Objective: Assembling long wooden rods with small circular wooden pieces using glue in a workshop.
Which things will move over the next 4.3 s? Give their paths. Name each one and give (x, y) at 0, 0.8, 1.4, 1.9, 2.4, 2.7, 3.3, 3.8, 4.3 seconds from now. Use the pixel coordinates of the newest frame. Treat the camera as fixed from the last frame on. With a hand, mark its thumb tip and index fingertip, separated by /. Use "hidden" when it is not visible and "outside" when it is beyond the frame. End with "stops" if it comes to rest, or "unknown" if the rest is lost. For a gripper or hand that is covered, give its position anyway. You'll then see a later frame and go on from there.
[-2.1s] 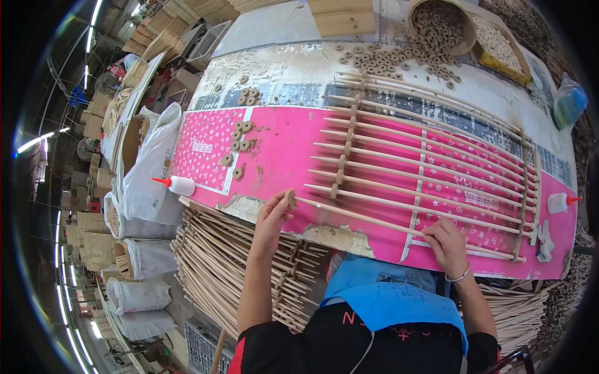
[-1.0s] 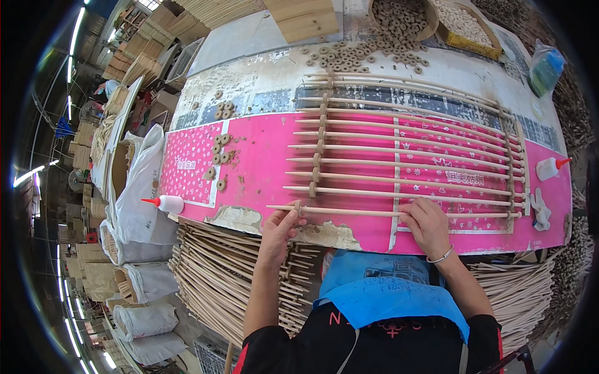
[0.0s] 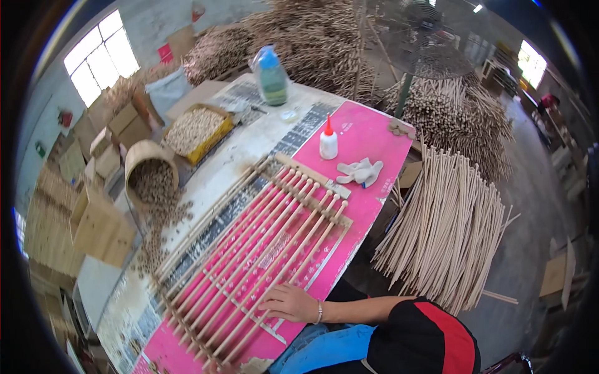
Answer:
long wooden rod with ball tip: (285, 288) (291, 299) (291, 299) (291, 299) (291, 299) (291, 299) (291, 299) (293, 295) (287, 289)
left hand: (226, 363)/(215, 362) (316, 314)/(310, 294) (304, 311)/(309, 293) (306, 308)/(310, 289) (308, 303)/(312, 287) (310, 308)/(312, 294) (305, 305)/(306, 292) (275, 313)/(267, 300) (275, 308)/(270, 296)
right hand: (270, 317)/(263, 308) (361, 177)/(367, 165) (356, 181)/(359, 174) (350, 190)/(354, 174) (348, 190)/(351, 173) (353, 184)/(356, 176) (349, 202)/(347, 198) stops

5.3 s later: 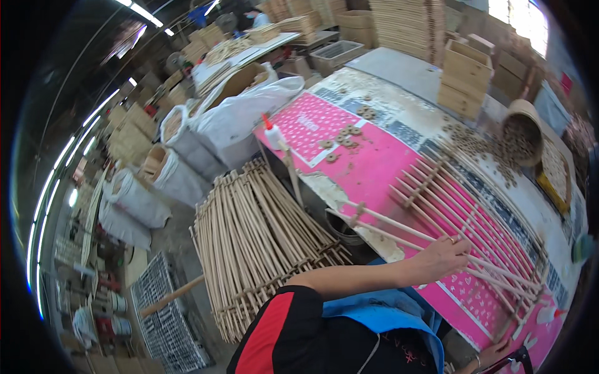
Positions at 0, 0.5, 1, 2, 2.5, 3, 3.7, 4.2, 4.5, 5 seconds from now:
long wooden rod with ball tip: (440, 256) (229, 203) (208, 260) hidden hidden hidden hidden hidden hidden hidden
long wooden rod with ball tip: (444, 245) (232, 201) (212, 256) hidden hidden hidden hidden hidden hidden hidden
pair of wooden rods with rings: (461, 241) (461, 241) (461, 241) (461, 241) (451, 258) (373, 227) (200, 285) (216, 298) hidden hidden
left hand: (458, 270)/(460, 264) (220, 218)/(218, 213) (205, 257)/(203, 256) (346, 222)/(351, 208) (441, 246)/(446, 238) (352, 241)/(350, 235) (203, 294)/(201, 295) (218, 299)/(214, 299) (210, 272)/(204, 267) (423, 239)/(438, 227)
right hand: (507, 340)/(509, 339) (519, 288)/(521, 278) (486, 234)/(488, 225) (468, 291)/(469, 286) (458, 289)/(460, 284) (466, 286)/(468, 279) (422, 229)/(419, 223) (426, 226)/(423, 219) (428, 240)/(426, 235) (430, 271)/(430, 264)

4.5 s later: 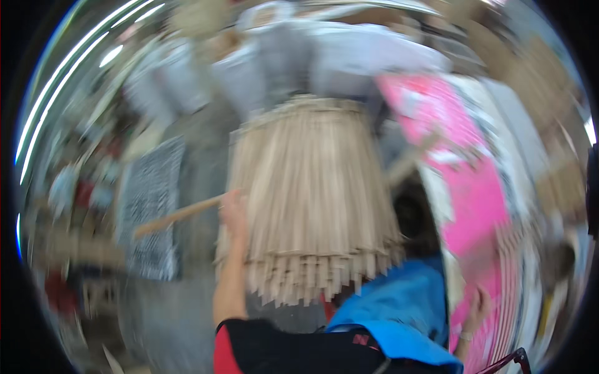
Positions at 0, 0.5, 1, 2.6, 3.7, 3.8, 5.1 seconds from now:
pair of wooden rods with rings: (494, 292) (494, 292) (490, 300) (216, 208) hidden hidden hidden
pair of wooden rods with rings: (505, 286) (505, 286) (505, 286) (505, 286) (498, 297) (498, 296) (218, 206)
left hand: (242, 201)/(236, 192) (474, 289)/(489, 287) (486, 289)/(493, 287) (226, 219)/(222, 216) (496, 274)/(502, 274) (495, 275)/(501, 274) (224, 206)/(219, 204)
right hand: (477, 293)/(477, 286) (460, 317)/(463, 311) (461, 314)/(463, 308) (466, 315)/(465, 312) (460, 314)/(462, 308) (460, 314)/(462, 308) (465, 315)/(464, 311)

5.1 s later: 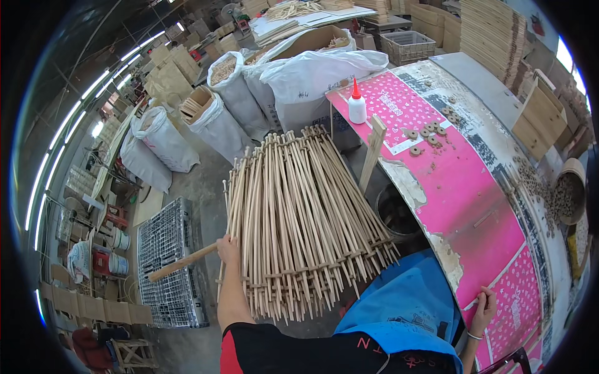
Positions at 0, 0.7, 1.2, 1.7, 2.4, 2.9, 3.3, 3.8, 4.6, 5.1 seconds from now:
pair of wooden rods with rings: (534, 238) (534, 238) (532, 236) (532, 234) (224, 181) (236, 215) (243, 218) hidden hidden hidden
long wooden rod with ball tip: (531, 255) (531, 255) (531, 255) (531, 255) (531, 255) (531, 255) (531, 255) (531, 255) (471, 208) (249, 215)
left hand: (234, 238)/(229, 238) (407, 191)/(416, 176) (525, 226)/(535, 222) (529, 224)/(531, 220) (228, 197)/(223, 195) (235, 231)/(231, 233) (236, 235)/(235, 234) (438, 208)/(451, 193) (437, 217)/(449, 205) (248, 229)/(245, 223)
right hand: (484, 293)/(482, 289) (475, 295)/(475, 290) (473, 297)/(474, 290) (471, 297)/(473, 290) (479, 294)/(477, 290) (483, 294)/(481, 291) (483, 296)/(481, 292) (477, 299)/(477, 293) (480, 295)/(477, 291) (482, 295)/(480, 291)

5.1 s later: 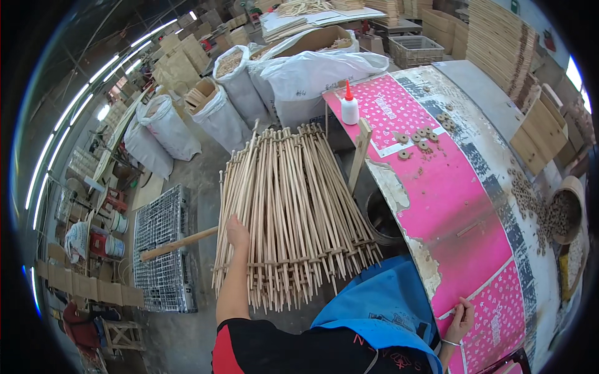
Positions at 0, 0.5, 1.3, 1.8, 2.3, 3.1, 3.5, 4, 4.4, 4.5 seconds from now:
white work glove: outside outside outside (531, 312) outside outside stops
bunch of small wooden rings: (544, 223) (544, 223) (544, 223) (544, 223) (542, 226) (538, 231) (532, 221) (521, 214) (525, 209) (525, 205)
left hand: (240, 219)/(237, 213) (251, 216)/(245, 212) (455, 292)/(465, 292) (449, 294)/(464, 296) (459, 292)/(472, 287) (540, 215)/(539, 200) (533, 221)/(534, 214) (518, 176)/(519, 171) (515, 178)/(518, 173) (504, 173)/(507, 168)
right hand: (463, 306)/(461, 301) (477, 327)/(482, 321) outside (525, 311)/(529, 311) outside (541, 246)/(550, 252) (532, 222)/(538, 221) (532, 230)/(537, 225) stops

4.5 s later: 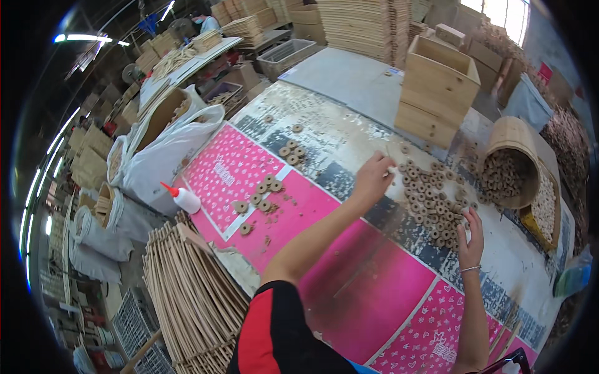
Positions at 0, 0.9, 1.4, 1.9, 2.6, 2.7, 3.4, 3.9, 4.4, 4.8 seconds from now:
open wooden box: (437, 93) (430, 87) (416, 112) (393, 116) stops
handful of large wooden rings: hidden (428, 80) (409, 123) (379, 142) (367, 151) (371, 154) (364, 159) (350, 162) (267, 193) (277, 204)
left hand: (390, 176)/(391, 167) (347, 196)/(338, 165) (381, 130)/(380, 125) (360, 158)/(358, 148) (372, 165)/(348, 141) (370, 161)/(348, 144) (348, 136)/(362, 141) (340, 145)/(360, 146) (263, 177)/(270, 173) (274, 201)/(262, 185)
right hand: (460, 226)/(465, 212) (452, 116)/(447, 100) (401, 167)/(396, 151) (377, 185)/(373, 166) (379, 142)/(389, 127) (378, 131)/(389, 128) (357, 135)/(372, 128) (346, 152)/(351, 139) (268, 188)/(270, 173) (319, 214)/(322, 190)

